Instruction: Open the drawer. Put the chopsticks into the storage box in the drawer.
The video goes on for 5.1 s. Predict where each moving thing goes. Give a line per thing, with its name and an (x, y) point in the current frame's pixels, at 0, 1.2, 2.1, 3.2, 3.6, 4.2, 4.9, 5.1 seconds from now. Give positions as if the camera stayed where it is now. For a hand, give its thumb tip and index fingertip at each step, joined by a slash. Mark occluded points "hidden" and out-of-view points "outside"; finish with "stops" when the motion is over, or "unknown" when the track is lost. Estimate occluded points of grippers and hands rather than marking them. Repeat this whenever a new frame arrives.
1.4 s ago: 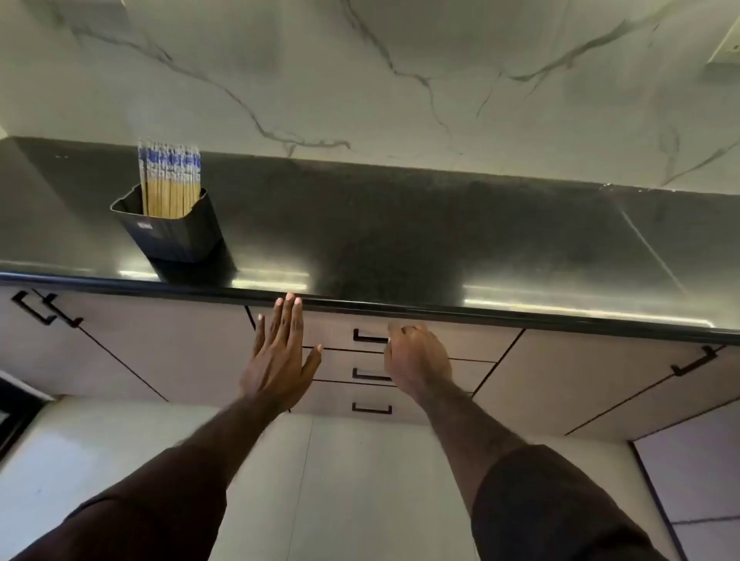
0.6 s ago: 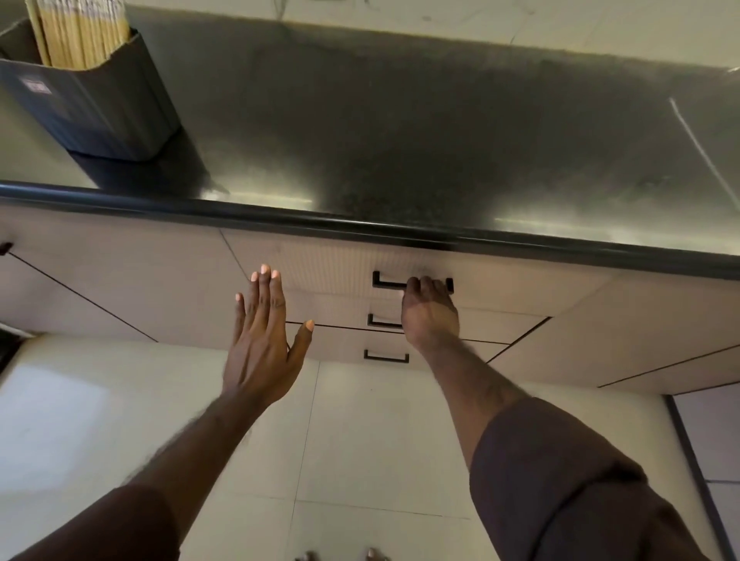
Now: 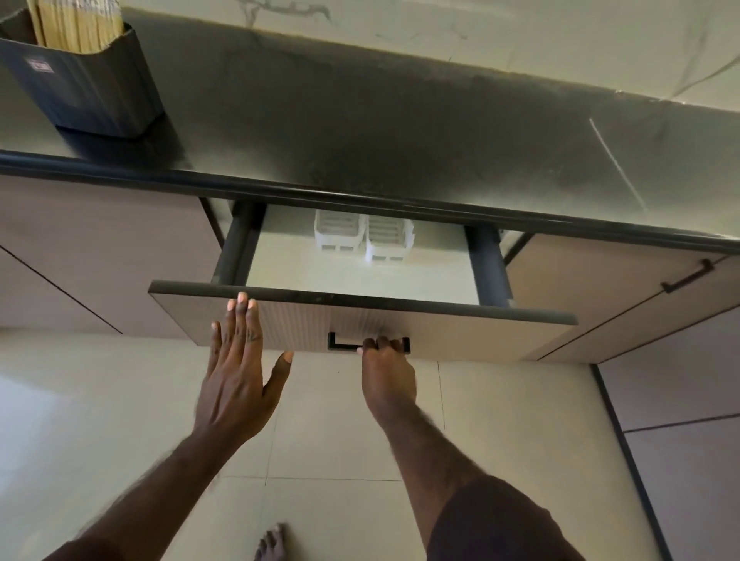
wide kitchen drawer with black handle: (364, 283) (375, 343) stops
bunch of blue-patterned wooden chopsticks: hidden hidden hidden hidden (99, 74) outside (293, 289) (334, 322)
left hand: (287, 354)/(253, 304) outside/(232, 458) unknown
right hand: (364, 368)/(369, 344) (334, 533)/(344, 496) outside outside outside outside (226, 289)/(203, 278) (309, 309)/(287, 303)

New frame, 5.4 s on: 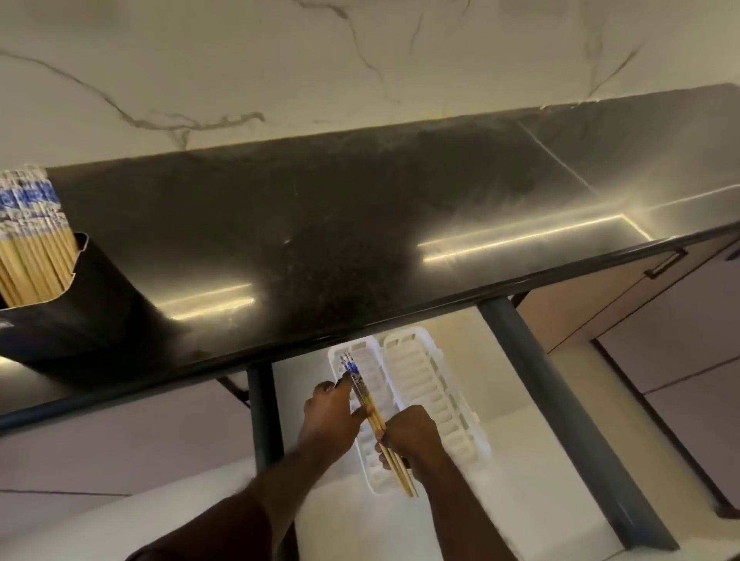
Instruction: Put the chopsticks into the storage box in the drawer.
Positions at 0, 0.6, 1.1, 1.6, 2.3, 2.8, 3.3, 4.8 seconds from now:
bunch of blue-patterned wooden chopsticks: (378, 425) (361, 423) (361, 427) (363, 413) stops
bunch of blue-patterned wooden chopsticks: hidden hidden hidden hidden hidden outside outside (381, 423)
left hand: (370, 402)/(356, 377) (374, 429)/(372, 400) (376, 423)/(380, 396) (198, 277)/(209, 256) outside outside outside (380, 406)/(374, 389)
right hand: (379, 432)/(380, 439) (374, 423)/(372, 423) (372, 416)/(375, 402) (246, 292)/(241, 274) outside outside outside (377, 448)/(390, 441)

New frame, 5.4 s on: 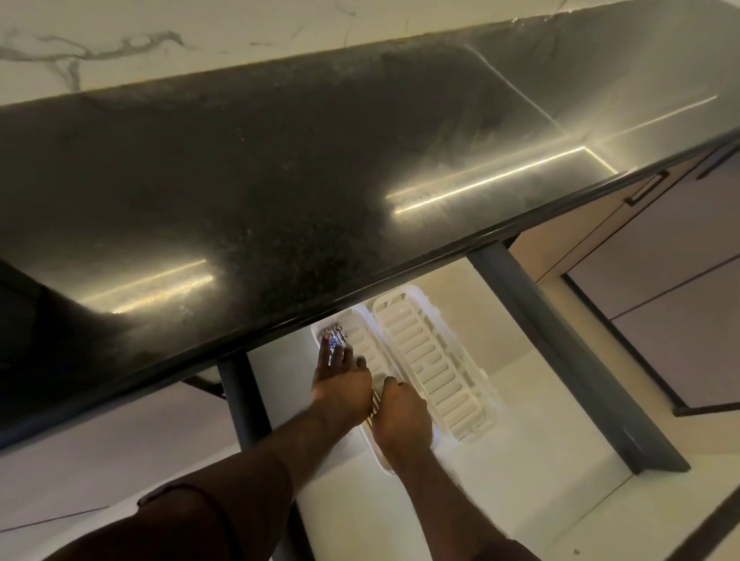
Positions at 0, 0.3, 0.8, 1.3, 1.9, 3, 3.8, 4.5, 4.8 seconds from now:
bunch of blue-patterned wooden chopsticks: hidden hidden hidden hidden hidden outside (192, 388) (409, 426) (386, 390)
left hand: (372, 390)/(361, 348) (365, 388)/(360, 350) (331, 346)/(347, 306) outside outside outside (104, 208)/(122, 201) (395, 389)/(383, 389) (384, 377)/(368, 363)
right hand: (376, 401)/(380, 385) (374, 410)/(379, 384) (363, 333)/(362, 319) outside outside outside (228, 479)/(233, 473) (435, 469)/(434, 472) (398, 415)/(416, 411)

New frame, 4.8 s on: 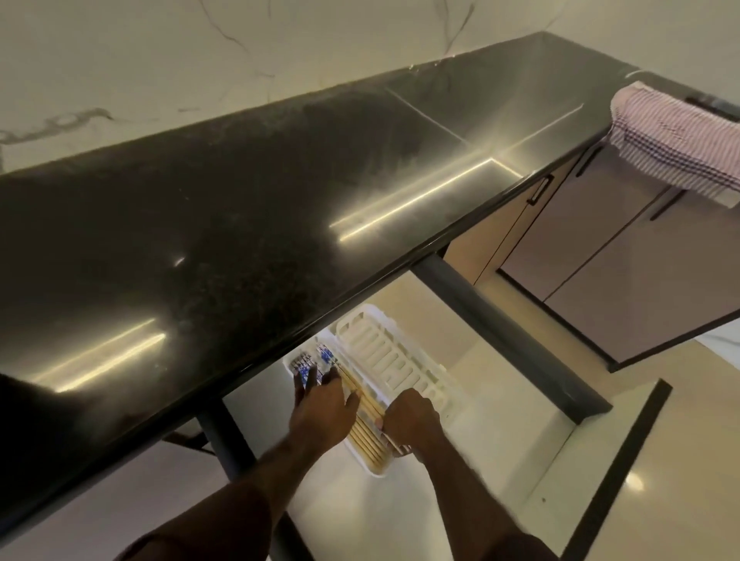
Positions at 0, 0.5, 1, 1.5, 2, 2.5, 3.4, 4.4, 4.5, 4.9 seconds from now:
left hand: (358, 390)/(342, 382) (360, 405)/(343, 367) (351, 412)/(345, 370) (367, 398)/(359, 366) (295, 382)/(282, 326) outside outside outside unknown
right hand: (376, 421)/(391, 415) (373, 408)/(376, 407) (372, 432)/(376, 406) (385, 405)/(390, 393) (323, 405)/(336, 352) outside outside outside outside outside

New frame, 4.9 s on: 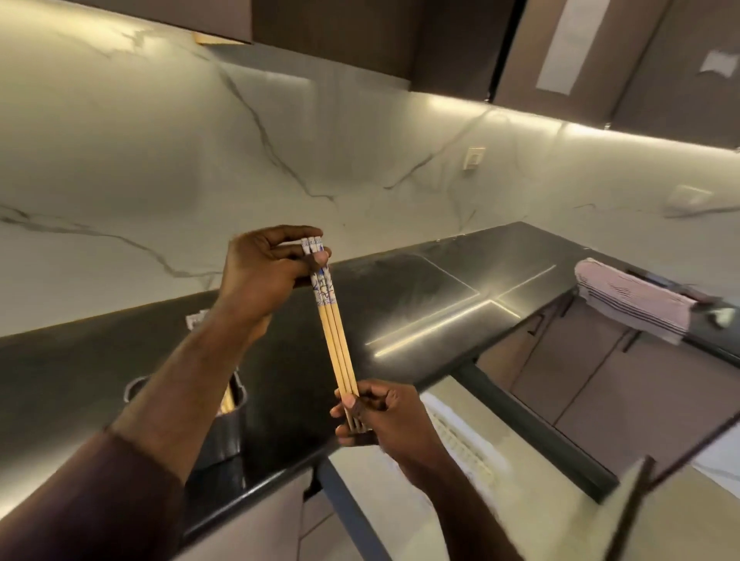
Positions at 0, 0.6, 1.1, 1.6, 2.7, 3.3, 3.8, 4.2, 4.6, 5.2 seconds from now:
bunch of blue-patterned wooden chopsticks: (334, 334) (542, 431) (499, 451) (462, 450) (458, 460) stops
left hand: (326, 259)/(322, 235) (527, 367)/(512, 339) (498, 431)/(484, 426) (467, 440)/(446, 420) (470, 438)/(462, 436) (512, 378)/(501, 360) (318, 396)/(297, 365) (180, 356)/(169, 332) (185, 345)/(182, 330) (187, 340)/(164, 313)
right hand: (345, 398)/(335, 394) (567, 486)/(559, 488) (532, 477)/(528, 483) (485, 459)/(490, 463) (487, 447)/(481, 441) (535, 379)/(521, 368) (348, 403)/(336, 385) (208, 377)/(204, 355) (209, 372)/(205, 355) (206, 375)/(199, 367)

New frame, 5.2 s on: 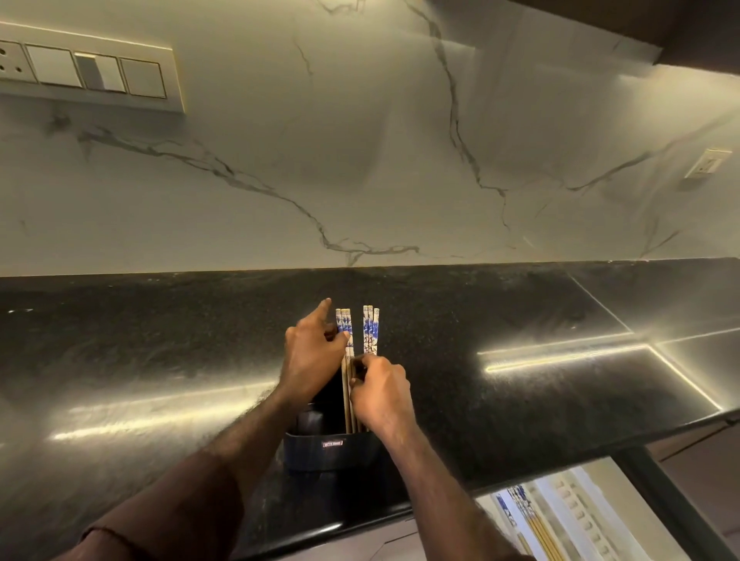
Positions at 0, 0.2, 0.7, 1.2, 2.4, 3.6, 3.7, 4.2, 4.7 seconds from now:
bunch of blue-patterned wooden chopsticks: (348, 372) (341, 371) (336, 345) (397, 331) outside (604, 550) (604, 551) (599, 552) (616, 558)
left hand: (344, 333)/(328, 297) (348, 333)/(335, 318) (346, 290)/(339, 275) (418, 260)/(412, 240) outside (617, 555)/(597, 515) (611, 557)/(596, 515) (607, 554)/(588, 531) outside/(612, 535)
right hand: (356, 377)/(350, 365) (349, 379)/(342, 365) (334, 362)/(332, 357) (389, 380)/(377, 387) outside outside outside outside/(607, 554) outside/(635, 557)

